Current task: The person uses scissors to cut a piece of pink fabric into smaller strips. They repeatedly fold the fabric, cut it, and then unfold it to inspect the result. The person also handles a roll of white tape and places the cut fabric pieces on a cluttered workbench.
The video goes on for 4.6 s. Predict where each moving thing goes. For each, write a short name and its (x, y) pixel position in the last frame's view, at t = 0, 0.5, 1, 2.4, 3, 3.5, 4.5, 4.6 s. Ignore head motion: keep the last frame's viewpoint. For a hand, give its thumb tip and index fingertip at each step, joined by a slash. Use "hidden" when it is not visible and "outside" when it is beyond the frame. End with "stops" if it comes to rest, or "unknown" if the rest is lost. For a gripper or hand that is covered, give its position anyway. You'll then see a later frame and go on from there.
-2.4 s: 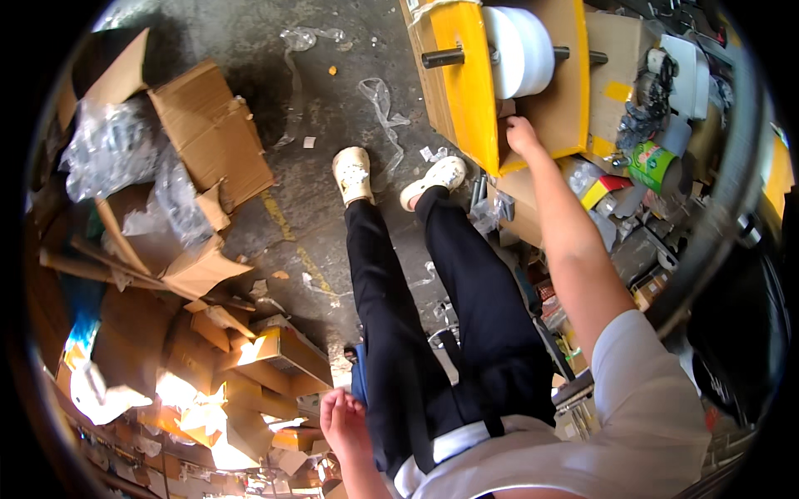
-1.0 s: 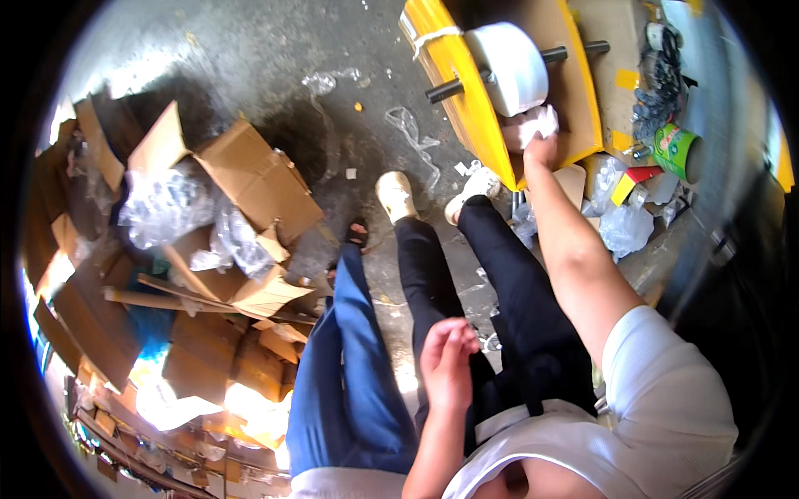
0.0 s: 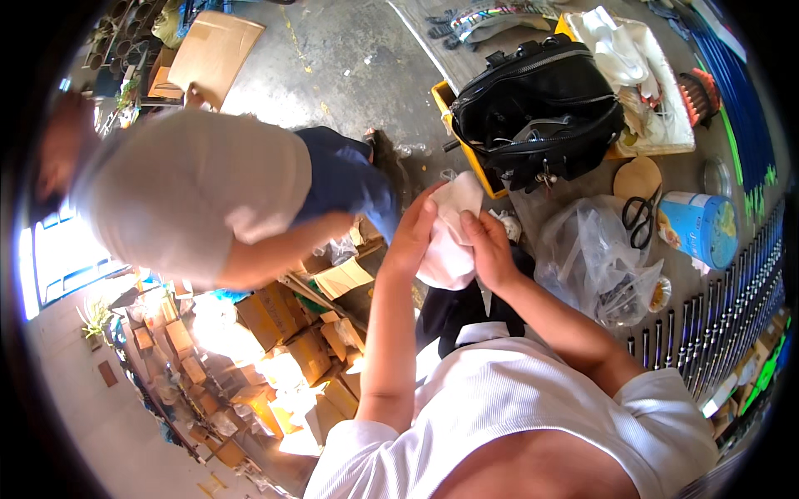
pink cloth: (452, 231) (396, 255) (271, 350) (205, 320) (247, 321) (240, 311) (368, 295) (345, 248)
left hand: (433, 199)/(448, 191) (316, 259)/(313, 253) (160, 342)/(166, 322) (95, 330)/(73, 300) (117, 299)/(110, 275) (98, 288)/(98, 270) (192, 252)/(199, 227) (185, 236)/(192, 207)
right hand: (465, 215)/(447, 215) (419, 242)/(410, 226) (285, 388)/(253, 318) (302, 378)/(304, 322) (434, 451)/(472, 430) unknown

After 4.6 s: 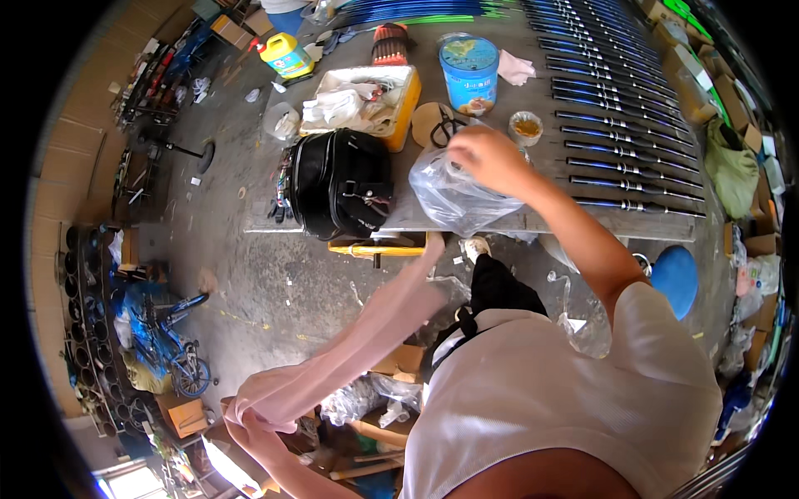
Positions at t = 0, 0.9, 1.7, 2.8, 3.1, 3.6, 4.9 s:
pink cloth: (343, 353) (280, 355) (267, 402) (342, 427) (300, 453) (302, 460) (314, 469)
black-handled scissors: (447, 127) (459, 125) (351, 393) (364, 435) (382, 448) (383, 435) (389, 459)
left hand: (241, 409)/(237, 395) (237, 387)/(227, 370) (225, 405)/(214, 375) (347, 436)/(324, 437) (295, 452)/(270, 432) (298, 469)/(271, 431) (258, 494)/(234, 458)
right hand: (453, 156)/(454, 152) (453, 128)/(459, 111) (411, 337)/(400, 417) (441, 414)/(397, 448) (454, 424)/(428, 455) (446, 384)/(426, 459) (452, 405)/(429, 480)

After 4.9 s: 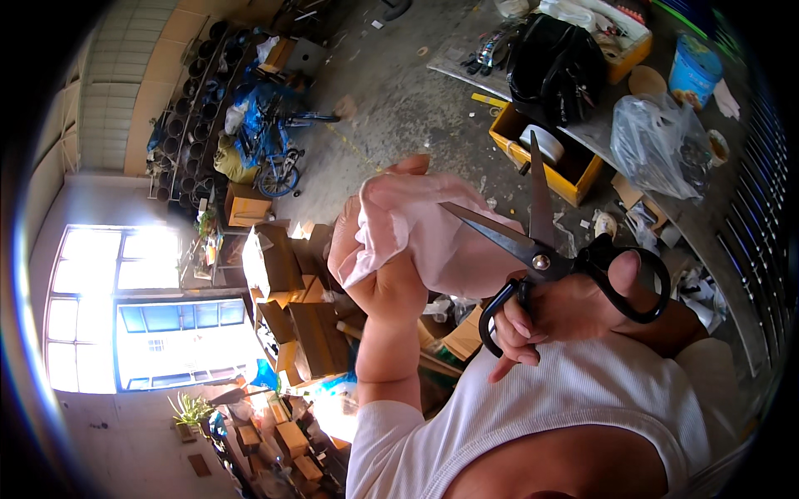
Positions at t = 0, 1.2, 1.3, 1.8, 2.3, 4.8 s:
pink cloth: (431, 231) (519, 262) (526, 260) (507, 244) (471, 222) (290, 252)
black-handled scissors: (543, 262) (585, 237) (580, 229) (684, 94) (646, 83) hidden
left hand: (331, 215)/(336, 165) (527, 270)/(537, 223) (532, 267)/(540, 223) (448, 249)/(445, 233) (435, 218)/(436, 205) (311, 172)/(292, 142)
right hand: (642, 241)/(528, 339) (620, 241)/(574, 315) (618, 238)/(570, 310) (677, 103)/(679, 122) (646, 92)/(661, 103) unknown

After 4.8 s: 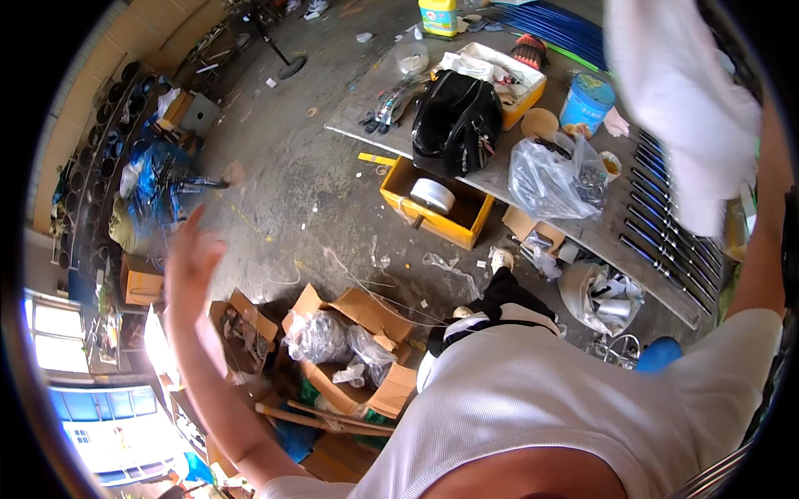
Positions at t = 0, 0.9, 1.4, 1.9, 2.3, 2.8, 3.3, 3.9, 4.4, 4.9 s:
pink cloth: (210, 339) (428, 106) (353, 93) (326, 193) (339, 262) (428, 243) (472, 232) (399, 292) (334, 334) (384, 294)
large pink fabric piece: (684, 106) (472, 86) (464, 66) stops
thin frayed pink fabric strip: hidden hidden hidden hidden hidden hidden hidden (438, 200) (377, 253) (459, 197)
left hand: (223, 246)/(200, 210) (404, 51)/(412, 56) (315, 45)/(358, 55) (139, 243)/(145, 222) (175, 352)/(174, 345) (449, 313)/(430, 256) (390, 295)/(399, 286) (357, 310)/(322, 286) (299, 338)/(288, 336) (303, 358)/(292, 349)
right hand: (681, 22)/(703, 20) (481, 19)/(468, 12) (446, 50)/(421, 12) (469, 177)/(451, 169) (478, 159)/(481, 152) (448, 146)/(405, 124) (568, 52)/(537, 37) (552, 38)/(529, 23) (504, 149)/(506, 135) outside/(570, 25)

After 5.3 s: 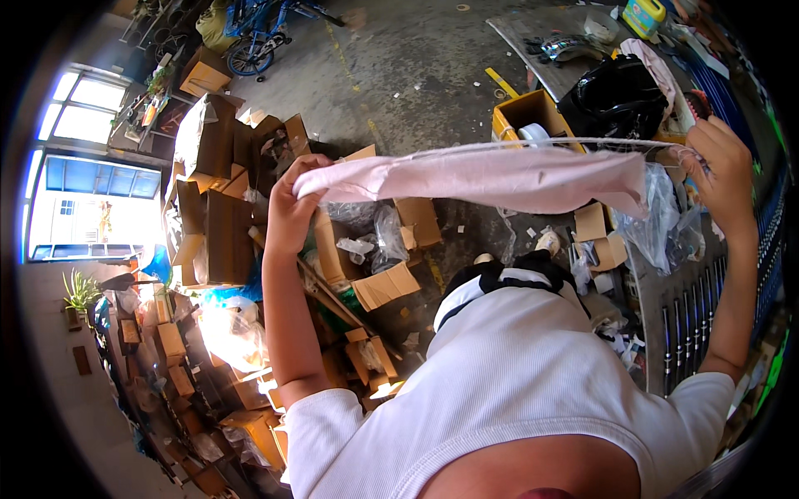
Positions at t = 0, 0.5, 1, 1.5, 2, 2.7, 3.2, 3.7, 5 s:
pink cloth: (474, 178) (348, 212) (256, 271) (435, 293) (423, 249) (476, 229) (501, 191) (614, 208) (622, 160)
thin frayed pink fabric strip: (524, 142) (506, 187) hidden (527, 146) (473, 172) (546, 220) hidden hidden hidden
left hand: (328, 183)/(327, 169) (254, 196)/(251, 182) (243, 240)/(234, 236) (475, 231)/(449, 167) (418, 191)/(422, 188) (497, 194)/(490, 170) (487, 153)/(480, 146) (542, 241)/(537, 204) (624, 209)/(622, 132)
right hand: (679, 150)/(694, 150) (705, 209)/(728, 209) unknown

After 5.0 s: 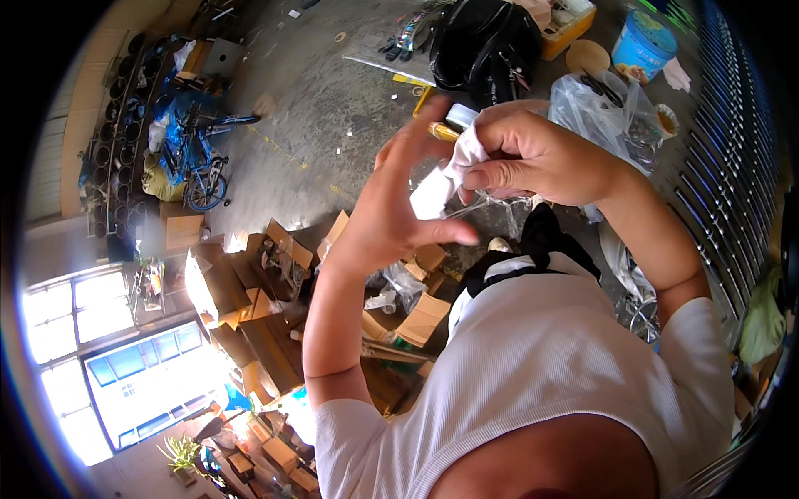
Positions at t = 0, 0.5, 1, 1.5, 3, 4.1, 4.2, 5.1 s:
pink cloth: (449, 175) (410, 220) (316, 240) (273, 343) (354, 307) (414, 331) (419, 335) (410, 329)
tangle of loose threads: hidden (483, 146) hidden hidden (356, 267) (318, 211) (314, 215) hidden
left hand: (478, 227)/(449, 128) (382, 193)/(399, 200) (224, 270)/(224, 270) (230, 285)/(226, 296) (305, 298)/(304, 299) (376, 374)/(380, 370) (389, 377)/(393, 373) (388, 328)/(388, 325)
right hand: (471, 177)/(468, 187) (559, 102)/(557, 157) (661, 102)/(662, 107) (701, 66)/(677, 34) outside (337, 197)/(310, 187) (340, 204)/(305, 191) (348, 222)/(326, 110)

